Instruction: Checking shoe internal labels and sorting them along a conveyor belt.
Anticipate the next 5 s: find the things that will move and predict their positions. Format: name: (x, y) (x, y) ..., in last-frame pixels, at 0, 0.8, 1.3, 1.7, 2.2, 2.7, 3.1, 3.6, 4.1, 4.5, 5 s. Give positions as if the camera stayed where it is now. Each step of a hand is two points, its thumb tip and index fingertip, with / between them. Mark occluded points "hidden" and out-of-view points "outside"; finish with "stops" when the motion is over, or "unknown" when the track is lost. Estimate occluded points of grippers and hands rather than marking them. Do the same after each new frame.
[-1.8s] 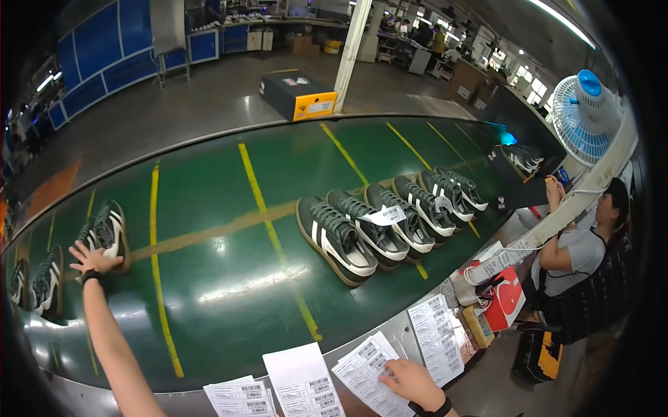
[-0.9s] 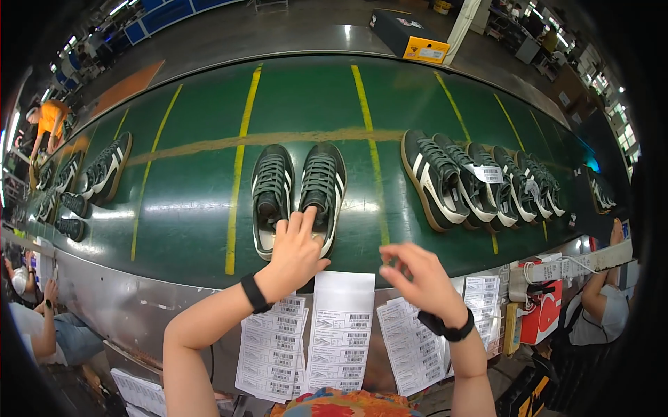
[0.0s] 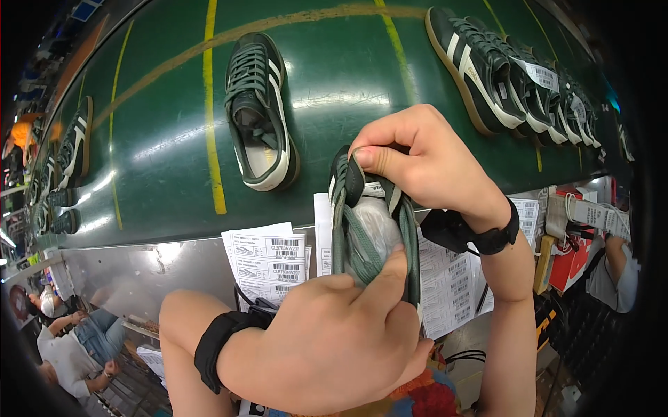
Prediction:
green sneaker with white stripes: (371, 224) (425, 71) stops
green sneaker with white stripes: (260, 109) (310, 198) (329, 170) (373, 75) stops
stack of barcode label sheets: (269, 269) (269, 269) (269, 269) (264, 289) (267, 348) (290, 356) (264, 321) (269, 315) (247, 298) (237, 299) (237, 299)
white barcode sticker: hidden hidden hidden hidden hidden hidden (280, 390) (445, 62) (459, 65) (489, 79) (489, 79)
left hand: (409, 346)/(363, 333) (355, 332)/(322, 320) (334, 323)/(342, 276) (260, 316)/(233, 282) (248, 371)/(251, 353) (275, 382)/(278, 366) (250, 338)/(252, 328) (251, 312)/(245, 291) (219, 284)/(192, 258) (133, 185)/(105, 166) (93, 178)/(78, 170)
right hand: (357, 159)/(358, 164) (308, 190)/(302, 168) (312, 119)/(307, 108) (281, 259)/(290, 245) (315, 358)/(309, 342) (335, 340)/(346, 335) (321, 400)/(335, 405) (442, 60)/(464, 55) (479, 74)/(497, 68) (379, 198)/(376, 182) (387, 231)/(388, 222)

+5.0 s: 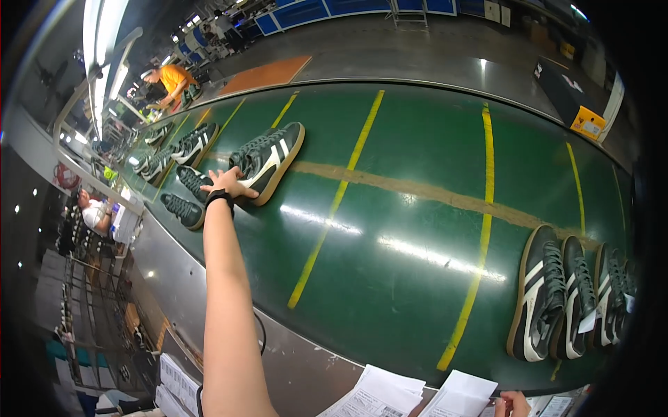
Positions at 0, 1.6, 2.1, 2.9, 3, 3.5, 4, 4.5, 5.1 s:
green sneaker with white stripes: (273, 162) (543, 352) (551, 377) hidden hidden (566, 349) (540, 406) outside outside
green sneaker with white stripes: (250, 158) (451, 262) (459, 261) (448, 268) stops
left hand: (256, 199)/(242, 175) (469, 311)/(473, 284) (469, 312)/(479, 286) (451, 317)/(477, 295) (487, 332)/(520, 307) (507, 328)/(515, 307) (486, 414)/(492, 389) outside outside/(485, 386)

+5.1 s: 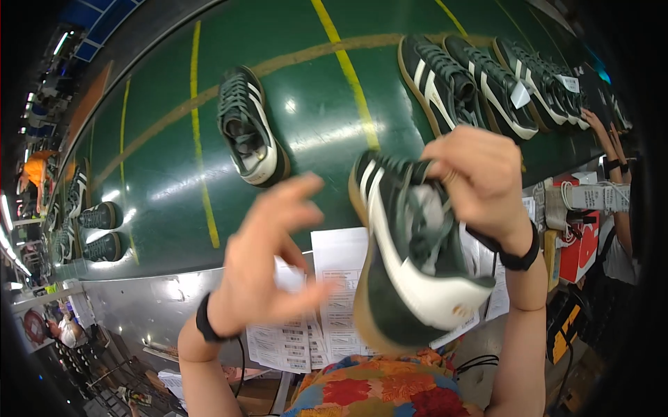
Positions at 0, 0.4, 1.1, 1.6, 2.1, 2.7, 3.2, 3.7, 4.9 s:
green sneaker with white stripes: (417, 250) (404, 103) stops
green sneaker with white stripes: (250, 125) (257, 140) (327, 265) (323, 136) stops
stack of barcode label sheets: (280, 328) (280, 328) (280, 328) (267, 323) (270, 331) (351, 378) (358, 375) (348, 347) (227, 336)
white barcode sticker: hidden hidden hidden hidden hidden hidden hidden (368, 401) (395, 85)
left hand: (339, 286)/(314, 208) (294, 198)/(268, 183) (361, 362)/(299, 333) (260, 329)/(229, 297) (262, 329)/(233, 300) (312, 403)/(318, 372) (325, 404)/(328, 377) (317, 354)/(312, 341) (122, 242)/(101, 231)
right hand: (433, 166)/(431, 162) (306, 139)/(304, 116) (323, 185)/(324, 187) (280, 226)/(274, 221) (288, 309)/(287, 294) (429, 361)/(431, 350) (441, 348)/(450, 349) (437, 364)/(446, 366) (447, 179)/(466, 144)

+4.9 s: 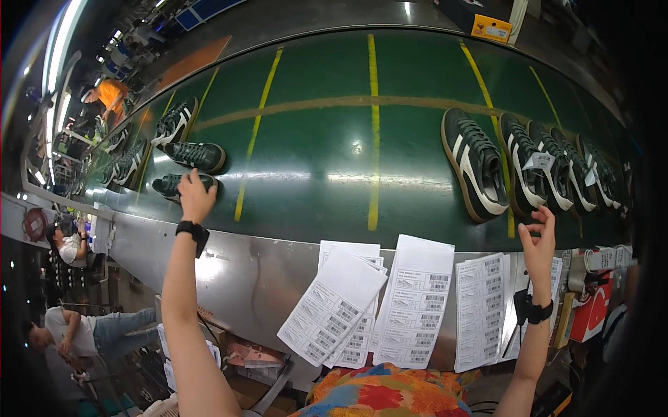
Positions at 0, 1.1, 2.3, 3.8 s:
green sneaker with white stripes: (474, 165) (509, 168) (533, 178) (533, 178)
green sneaker with white stripes: (183, 189) (230, 176) (422, 221) (465, 187)
green sneaker with white stripes: (195, 156) (214, 133) (423, 141) (413, 155)
left hand: (211, 188)/(194, 168) (203, 132)/(202, 136) (385, 272)/(384, 248) (363, 192)/(362, 174)
right hand: (525, 225)/(540, 204) (511, 218)/(526, 216) (447, 248)/(456, 225) (464, 200)/(468, 190)

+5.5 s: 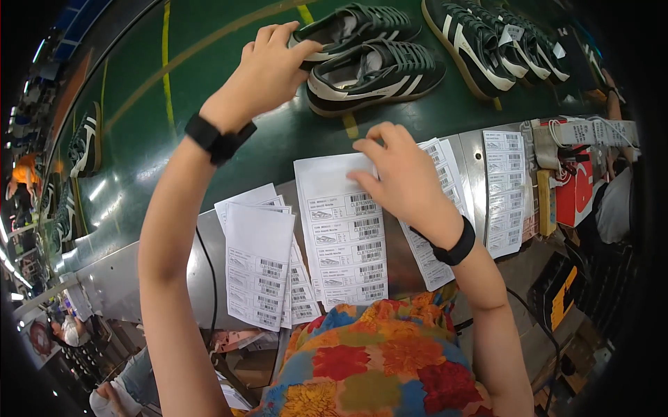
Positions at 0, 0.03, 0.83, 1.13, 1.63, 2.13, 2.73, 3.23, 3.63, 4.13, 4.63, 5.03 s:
green sneaker with white stripes: (355, 29) (357, 29) (379, 27) stops
green sneaker with white stripes: (90, 140) (90, 140) (90, 140) (90, 140) (90, 140) (90, 140) (90, 140) (101, 124) (105, 130) (242, 87) (266, 77) (258, 152)
green sneaker with white stripes: (78, 144) (78, 144) (78, 144) (78, 144) (78, 144) (78, 144) (78, 144) (83, 135) (91, 144) (185, 90) (210, 88) (210, 88)
stack of barcode label sheets: (258, 266) (258, 266) (258, 266) (258, 266) (258, 266) (254, 261) (242, 256) stops
stack of barcode label sheets: (342, 231) (343, 233) (365, 261) (364, 252) (338, 234) (334, 233) (335, 234) (332, 232) (324, 233) (308, 240) stops
white barcode sticker: hidden hidden hidden hidden (513, 178) (442, 59) (458, 53) stops
left hand: (299, 73)/(318, 44) (303, 86)/(321, 54) (348, 293)/(343, 260) (352, 284)/(344, 256) (321, 240)/(297, 215) (283, 264)/(235, 226) (170, 180)/(138, 165) (111, 149)/(96, 151) (111, 139)/(109, 149) (248, 171)/(240, 139) (290, 165)/(276, 146) (305, 302)/(269, 271)
right hand: (357, 167)/(364, 146) (361, 174)/(366, 153) (430, 247)/(423, 239) (427, 238)/(431, 232) (523, 147)/(530, 142) (436, 62)/(477, 54) (352, 195)/(357, 154) (343, 216)/(358, 171) (332, 214)/(347, 169) (327, 201)/(338, 154) (278, 91)/(278, 66) (278, 137)/(280, 130)

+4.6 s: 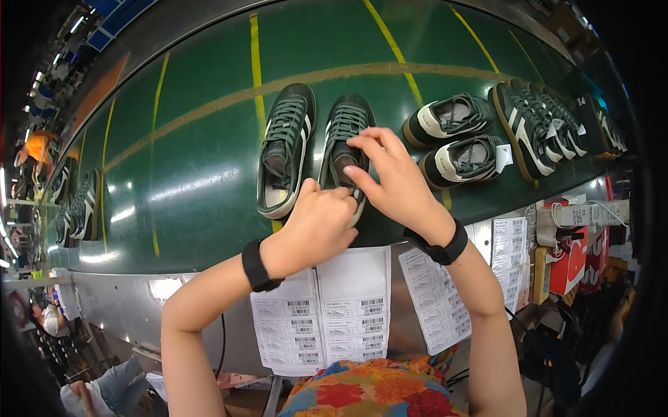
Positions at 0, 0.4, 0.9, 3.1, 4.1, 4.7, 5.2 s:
green sneaker with white stripes: (348, 156) (366, 245) (366, 235) (409, 128) stops
stack of barcode label sheets: (354, 304) (354, 304) (354, 304) (341, 318) hidden (307, 322) (307, 322)
nearly empty label backing sheet: hidden hidden hidden (364, 256) (384, 317) (384, 329) (309, 258)
white barcode sticker: hidden hidden hidden hidden (375, 397) (391, 381) (480, 404)
left hand: (351, 239)/(342, 221) (386, 364)/(364, 343) (389, 348)/(377, 322) (316, 300)/(317, 259) (370, 369)/(380, 327) (382, 346)/(389, 315) (332, 284)/(330, 259)
right hand: (356, 172)/(359, 147) (366, 226)/(370, 219) (376, 233)/(373, 221) (386, 269)/(391, 256) (419, 379)/(429, 363) (440, 361)/(444, 361) (516, 363)/(535, 356)

